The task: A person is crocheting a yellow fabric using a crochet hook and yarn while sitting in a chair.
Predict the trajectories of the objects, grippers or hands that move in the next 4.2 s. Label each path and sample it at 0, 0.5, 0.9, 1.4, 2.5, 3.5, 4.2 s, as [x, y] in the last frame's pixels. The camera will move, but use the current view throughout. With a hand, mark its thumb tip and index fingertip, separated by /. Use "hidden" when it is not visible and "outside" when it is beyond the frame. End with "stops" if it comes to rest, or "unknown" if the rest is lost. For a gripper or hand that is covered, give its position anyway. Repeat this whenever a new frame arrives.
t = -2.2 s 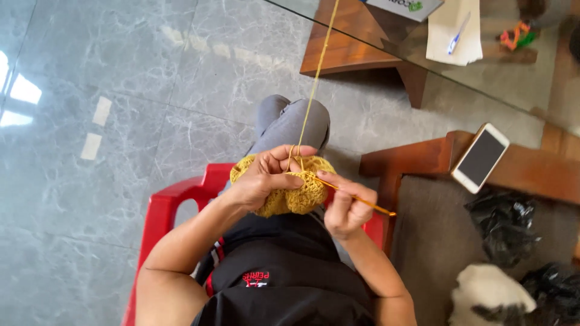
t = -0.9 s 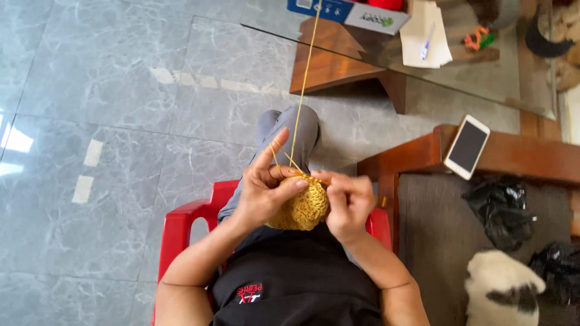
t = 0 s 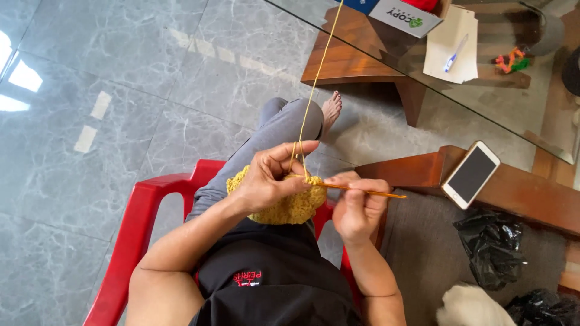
yellow crocheted fabric: [285, 203] [290, 203] [291, 210] [285, 210] [303, 209] [308, 205] [303, 209]
orange crochet hook: [358, 189] [331, 190] [344, 195] [361, 186] [357, 183] [356, 185] [357, 178]
left hand: [310, 186]/[314, 144] [324, 190]/[315, 135] [309, 201]/[327, 157] [302, 198]/[320, 161] [300, 168]/[291, 172] [316, 195]/[300, 121] [311, 199]/[317, 146]
right hand: [355, 190]/[353, 189] [323, 187]/[326, 187] [338, 194]/[335, 191] [363, 187]/[359, 186] [363, 180]/[359, 182] [356, 181]/[355, 183] [369, 175]/[362, 175]

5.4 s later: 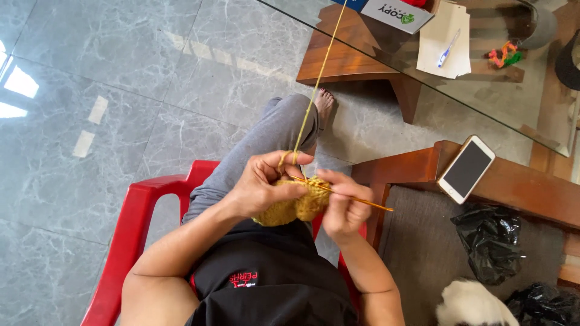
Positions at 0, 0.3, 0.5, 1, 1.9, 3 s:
orange crochet hook: [344, 194] [356, 184] [356, 182] [326, 194] [352, 189] [325, 192]
left hand: [308, 193]/[310, 159] [299, 181]/[294, 184] [280, 175]/[290, 190] [319, 197]/[306, 134] [308, 188]/[311, 169] [314, 185]/[307, 143]
right hand: [340, 196]/[336, 192] [360, 182]/[354, 181] [358, 181]/[352, 182] [320, 196]/[318, 196] [352, 187]/[349, 188] [318, 191]/[320, 189]

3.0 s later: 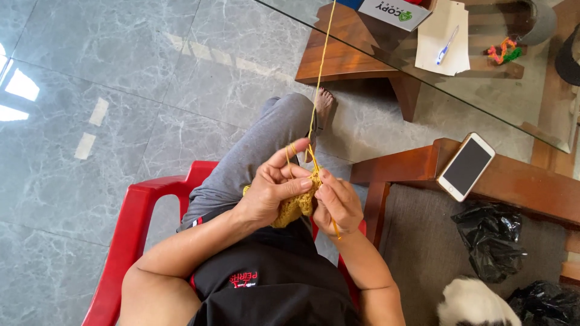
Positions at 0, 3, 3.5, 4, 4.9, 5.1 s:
yellow crocheted fabric: [292, 202] [286, 196] [290, 196] [291, 207] [296, 188] [297, 190]
orange crochet hook: [324, 191] [324, 156] [323, 152] [341, 178] [352, 171] [357, 175]
left hand: [312, 184]/[306, 143] [287, 168]/[291, 170] [290, 166]/[294, 166] [306, 182]/[307, 183] [283, 156]/[284, 178] [282, 153]/[294, 117]

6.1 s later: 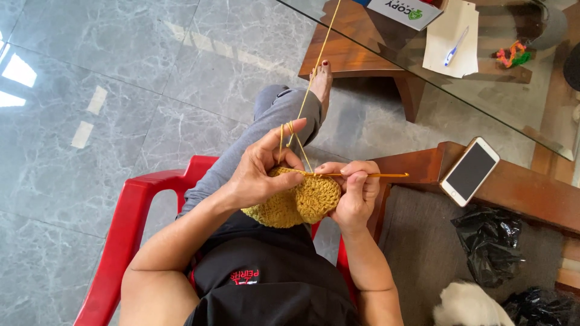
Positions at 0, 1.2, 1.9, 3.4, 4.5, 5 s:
yellow crocheted fabric: [295, 199] [297, 196] [289, 201] [287, 204] [292, 207] [285, 209]
orange crochet hook: [353, 175] [346, 187] [361, 195] [352, 205] [357, 198] [358, 189]
left hand: [305, 180]/[303, 119] [314, 184]/[309, 127] [301, 184]/[309, 152] [303, 199]/[320, 144] [314, 201]/[327, 156] [299, 204]/[320, 166]
right hand: [366, 173]/[350, 171] [338, 186]/[330, 175] [366, 200]/[348, 190] [348, 209]/[337, 196] [356, 200]/[345, 190] [368, 191]/[350, 190]

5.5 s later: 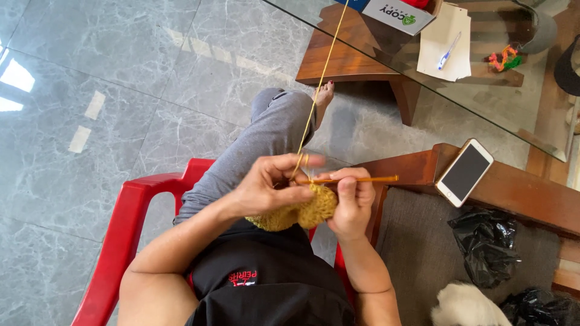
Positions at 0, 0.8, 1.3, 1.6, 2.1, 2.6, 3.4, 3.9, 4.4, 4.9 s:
yellow crocheted fabric: [295, 208] [298, 197] [296, 203] [297, 202] [284, 203] [290, 203] [293, 201] [286, 202] [289, 205] [302, 204]
orange crochet hook: [350, 180] [346, 194] [357, 180] [358, 196] [347, 208] [345, 186] [340, 203] [338, 195] [338, 193] [356, 181]
left hand: [313, 196]/[322, 159] [309, 191]/[310, 137] [305, 190]/[311, 156] [303, 187]/[307, 156] [295, 183]/[301, 154] [308, 186]/[311, 166] [313, 186]/[308, 139] [303, 188]/[312, 154] [310, 195]/[312, 170] [284, 163]/[287, 166]
right hand: [350, 178]/[334, 179] [331, 181]/[332, 176] [370, 182]/[352, 180] [359, 188]/[349, 188] [344, 212]/[326, 195] [342, 185]/[333, 181] [326, 195]/[326, 192] [327, 192]/[324, 184] [329, 188]/[328, 183] [364, 179]/[353, 179]

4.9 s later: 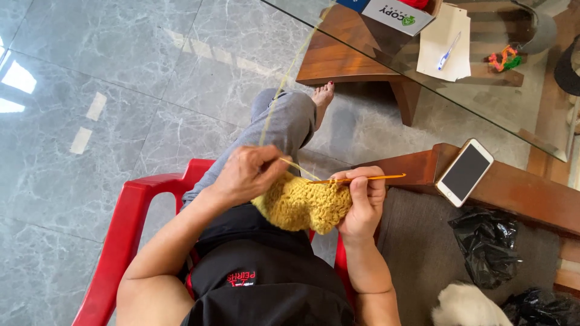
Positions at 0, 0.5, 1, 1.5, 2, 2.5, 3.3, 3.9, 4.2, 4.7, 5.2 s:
yellow crocheted fabric: [302, 203] [299, 206] [294, 209] [289, 217] [296, 212] [268, 153] [259, 152] [278, 164] [271, 154] [280, 177] [272, 175]
orange crochet hook: [356, 179] [341, 200] [340, 190] [354, 189] [349, 197] [348, 199] [329, 175] [347, 181] [324, 206] [357, 182] [336, 211]
left hand: [284, 162]/[287, 165] [319, 195]/[277, 114] [309, 203]/[296, 122] [292, 210]/[315, 139] [307, 186]/[307, 185] [279, 195]/[261, 199] [295, 186]/[294, 173] [279, 169]/[266, 190] [307, 190]/[311, 143] [303, 197]/[312, 167] [292, 188]/[301, 163]
right hand: [364, 177]/[353, 178] [329, 192]/[330, 189] [337, 189]/[330, 183] [364, 191]/[351, 189] [334, 194]/[330, 190] [304, 187]/[293, 171] [314, 174]/[306, 169] [332, 180]/[318, 176] [311, 193]/[311, 179] [359, 182]/[343, 181] [311, 209]/[309, 201]

